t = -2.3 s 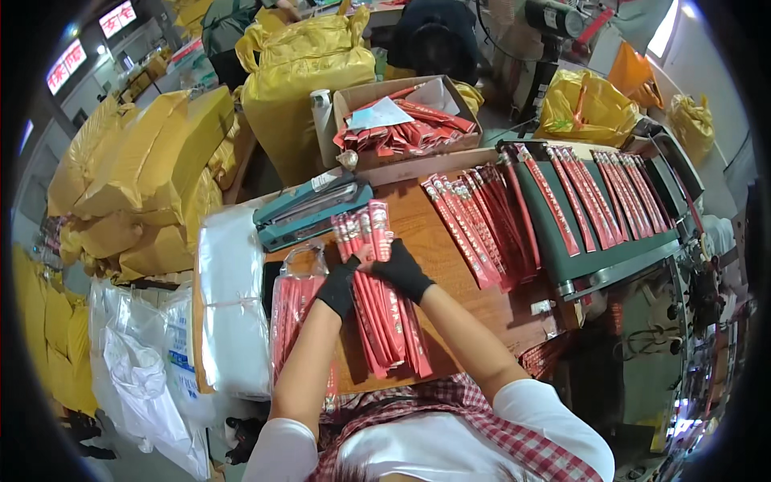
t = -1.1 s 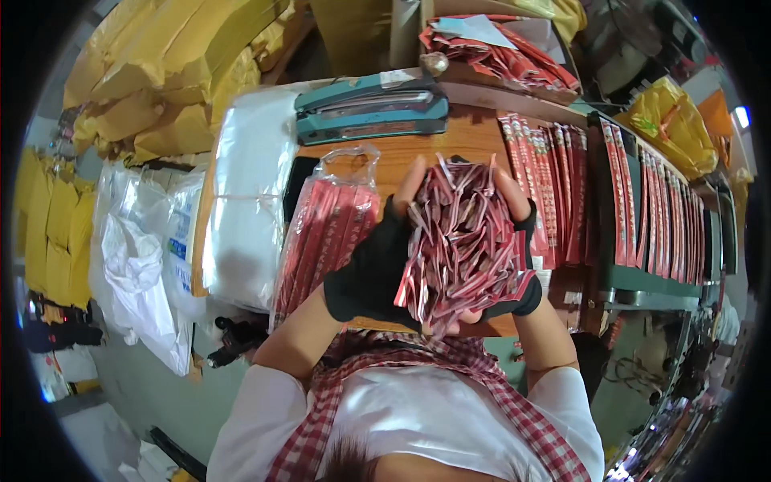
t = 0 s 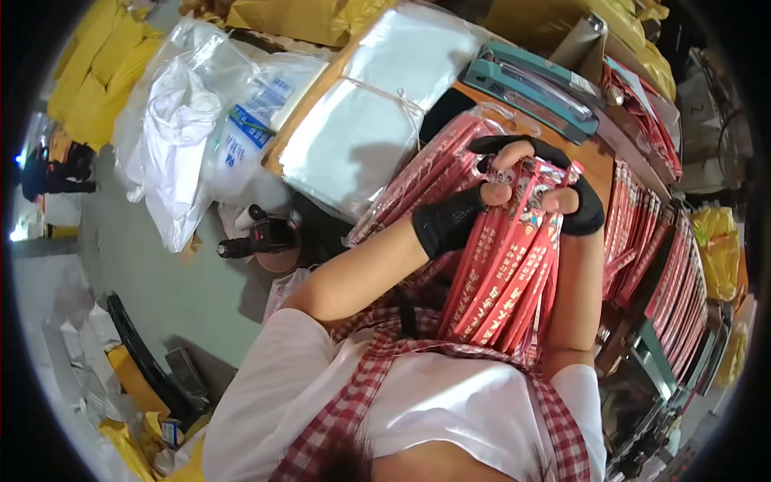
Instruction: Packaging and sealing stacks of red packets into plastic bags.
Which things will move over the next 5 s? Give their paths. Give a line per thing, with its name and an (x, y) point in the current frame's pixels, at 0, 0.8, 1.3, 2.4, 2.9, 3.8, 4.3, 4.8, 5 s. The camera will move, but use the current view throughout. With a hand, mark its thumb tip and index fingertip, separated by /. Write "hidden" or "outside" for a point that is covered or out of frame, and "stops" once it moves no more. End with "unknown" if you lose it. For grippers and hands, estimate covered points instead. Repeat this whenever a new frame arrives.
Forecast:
bundle of long red packets: (506, 265) (488, 245) (502, 246) (555, 294) (527, 240) (654, 290) (608, 328) (540, 210) (522, 175)
small clear plastic bag: hidden (355, 147) (447, 151) (586, 199) (547, 185) (656, 273) (601, 324) (546, 196) (524, 166)
teal heat sealer: (530, 90) (530, 90) (530, 90) (530, 90) (530, 90) (530, 90) (530, 90) (529, 82) (524, 74)
left hand: (517, 193)/(530, 176) (350, 127)/(348, 132) (400, 102)/(414, 116) (570, 282)/(571, 281) (481, 232)/(496, 208) (705, 194)/(690, 183) (562, 297)/(604, 217) (544, 177)/(543, 171) (521, 137)/(522, 131)
right hand: (552, 203)/(502, 162) (535, 177)/(494, 152) (538, 176)/(500, 153) (580, 236)/(565, 209) (541, 283)/(544, 276) (716, 279)/(729, 263) (623, 316)/(638, 313) (606, 74)/(621, 70) (594, 49)/(601, 39)

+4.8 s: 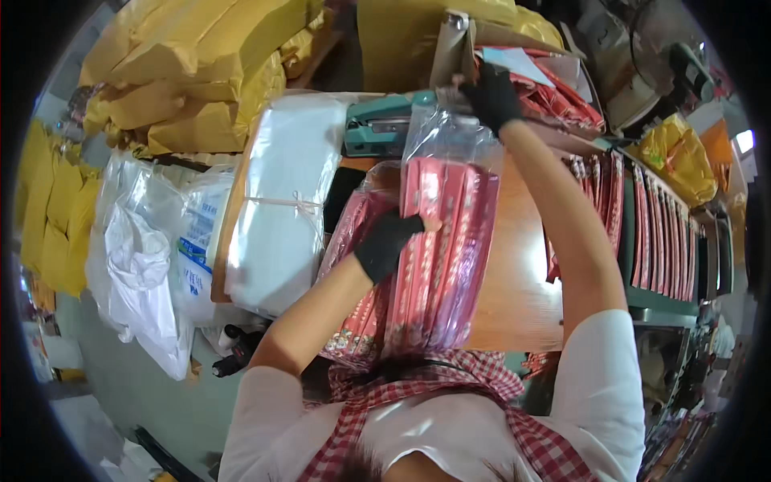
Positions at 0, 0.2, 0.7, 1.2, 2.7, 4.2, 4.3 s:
bundle of long red packets: (438, 253) (411, 227) (411, 221) (411, 223) (330, 254) stops
small clear plastic bag: (441, 235) (411, 217) (410, 220) (409, 217) (333, 245) stops
bundle of long red packets: (596, 199) (596, 199) (596, 199) (596, 199) (544, 203) (540, 251) (537, 253)
left hand: (429, 221)/(431, 210) (395, 191)/(397, 182) (393, 182)/(391, 168) (390, 179)/(398, 176) (550, 178)/(511, 176) (465, 209)/(541, 219) (467, 198)/(537, 203)
right hand: (455, 73)/(471, 56) (423, 60)/(428, 43) (467, 109)/(473, 92) (458, 158)/(472, 155) (557, 197)/(576, 196) (493, 310)/(530, 198) (506, 323)/(545, 195)

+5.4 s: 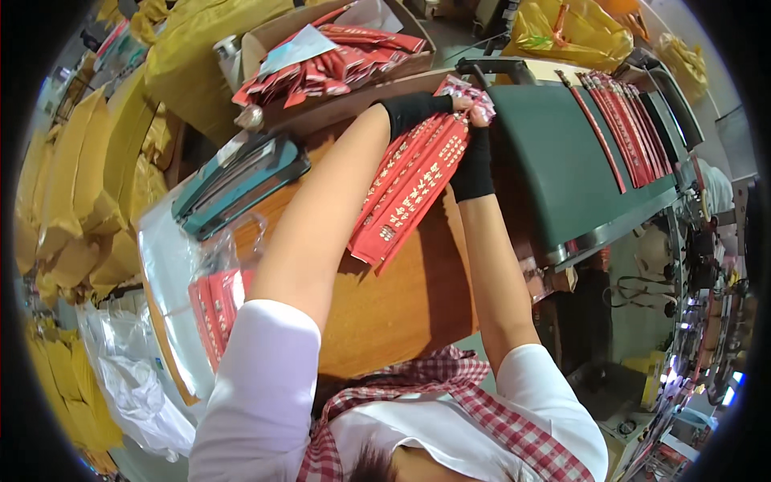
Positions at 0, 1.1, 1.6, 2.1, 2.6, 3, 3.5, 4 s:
bundle of long red packets: (416, 178) (266, 433) (274, 437) (274, 410) (271, 414) (314, 390) (364, 390) (376, 330)
small clear plastic bag: hidden hidden hidden (215, 357) (181, 368) (223, 352) (243, 299) (321, 213)
left hand: (466, 108)/(465, 118) (226, 416)/(241, 344) (233, 407)/(227, 374) (212, 357)/(212, 356) (159, 355)/(176, 348) (182, 333)/(196, 336) (361, 322)/(353, 317) (315, 274)/(322, 268)
right hand: (476, 112)/(443, 104) (230, 412)/(195, 343) (217, 406)/(221, 382) (218, 362)/(225, 344) (219, 362)/(222, 347) (272, 326)/(265, 318) (318, 284)/(291, 265) (350, 254)/(337, 259)

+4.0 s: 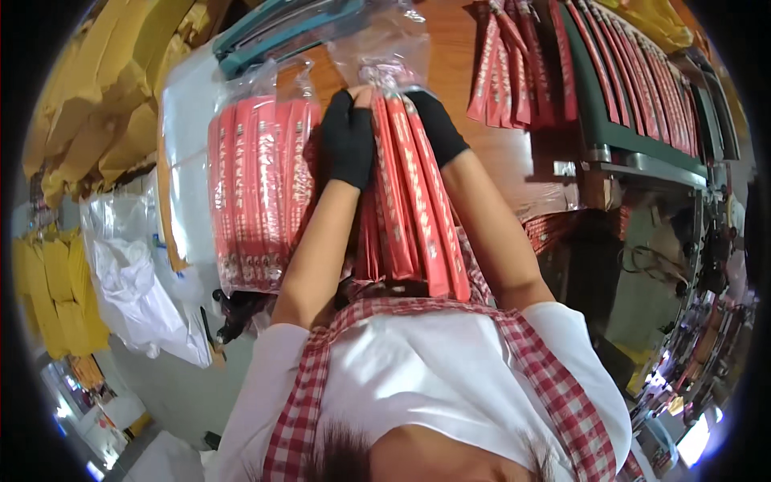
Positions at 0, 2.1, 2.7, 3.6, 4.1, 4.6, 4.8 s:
bundle of long red packets: (407, 193) (392, 117) (299, 62) (173, 298) (337, 111) stops
small clear plastic bag: (379, 60) (381, 129) (219, 9) (161, 303) (322, 94) (328, 109) (329, 107)
teal heat sealer: (289, 30) (289, 30) (289, 30) (289, 30) (234, 40) (280, 38) (279, 34)
left hand: (360, 114)/(368, 112) (276, 144)/(271, 109) unknown
right hand: (396, 110)/(382, 114) (471, 128)/(471, 99) unknown

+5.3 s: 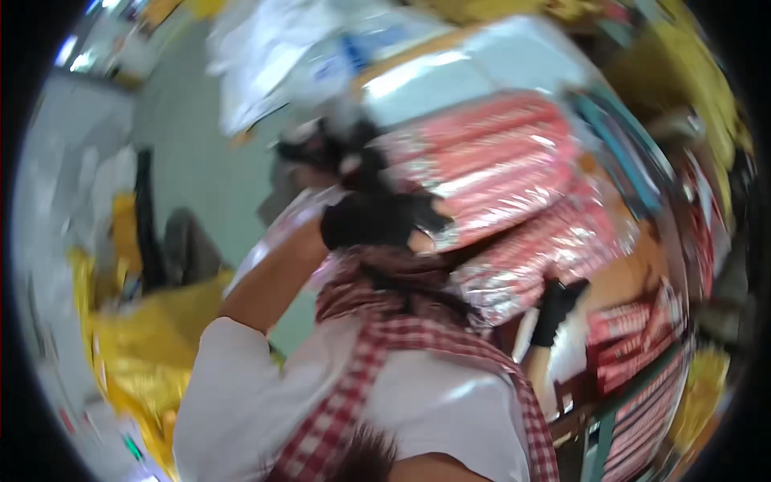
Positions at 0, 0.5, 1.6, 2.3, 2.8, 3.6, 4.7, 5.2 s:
clear bag filled with pink-red packs: (289, 235) (312, 251) (217, 163) stops
large clear bag with blue print: hidden (352, 64) (352, 64) (355, 67) (339, 68) (289, 178) (285, 202) (301, 202)
left hand: (426, 247)/(449, 212) (294, 265)/(268, 264) (272, 223)/(275, 220) (370, 105)/(374, 94) (344, 77)/(344, 76) (200, 147)/(193, 128) (264, 144)/(268, 146) (317, 140)/(317, 155)
right hand: (551, 272)/(581, 278) (331, 230)/(339, 198) (276, 206)/(277, 201) (361, 244)/(365, 247) (361, 252)/(367, 249) (311, 216)/(311, 208) (297, 153)/(315, 107) (306, 176)/(334, 167)

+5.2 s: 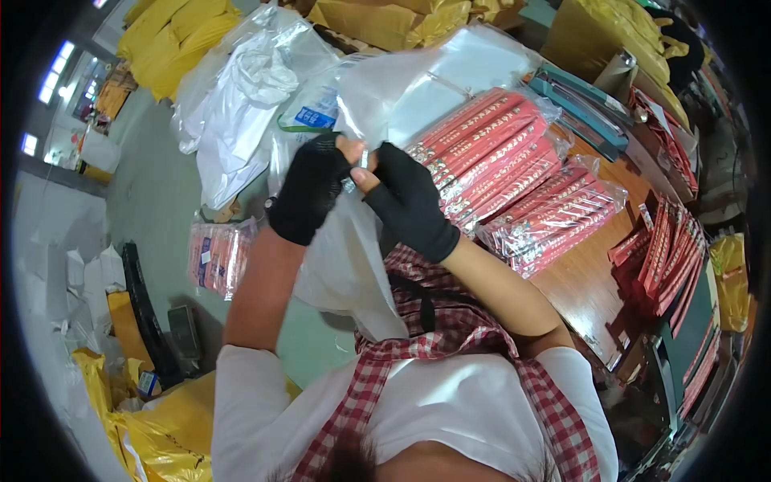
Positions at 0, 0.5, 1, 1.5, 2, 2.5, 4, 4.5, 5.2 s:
bundle of long red packets: (554, 219) (554, 219) (553, 228) (386, 175) (521, 140) (572, 190) (501, 176) (476, 191) (308, 184)
small clear plastic bag: (558, 217) (558, 217) (555, 224) (386, 175) (521, 140) (571, 190) (501, 176) (476, 191) (308, 184)
large clear bag with blue print: (355, 211) (438, 199) (427, 206) (356, 189) (537, 118) (582, 172) (507, 146) (497, 163) (342, 208)
bundle of long red packets: (660, 253) (660, 253) (660, 253) (660, 253) (660, 253) (660, 253) (602, 220) (596, 226) (579, 200)
left hand: (359, 150)/(356, 168) (340, 143)/(345, 133) (353, 152)/(363, 158) (336, 136)/(341, 89) (498, 191)/(522, 170) (606, 270)/(611, 251) (601, 226)/(605, 195) (459, 269)/(435, 204) (333, 330)/(342, 299)
right hand: (352, 187)/(374, 175) (551, 195)/(556, 195) (566, 229)/(564, 228) (401, 213)/(417, 156) (552, 242)/(549, 237) (694, 320)/(699, 314) (603, 206)/(615, 214) (602, 203)/(615, 212) (579, 179)/(601, 190)

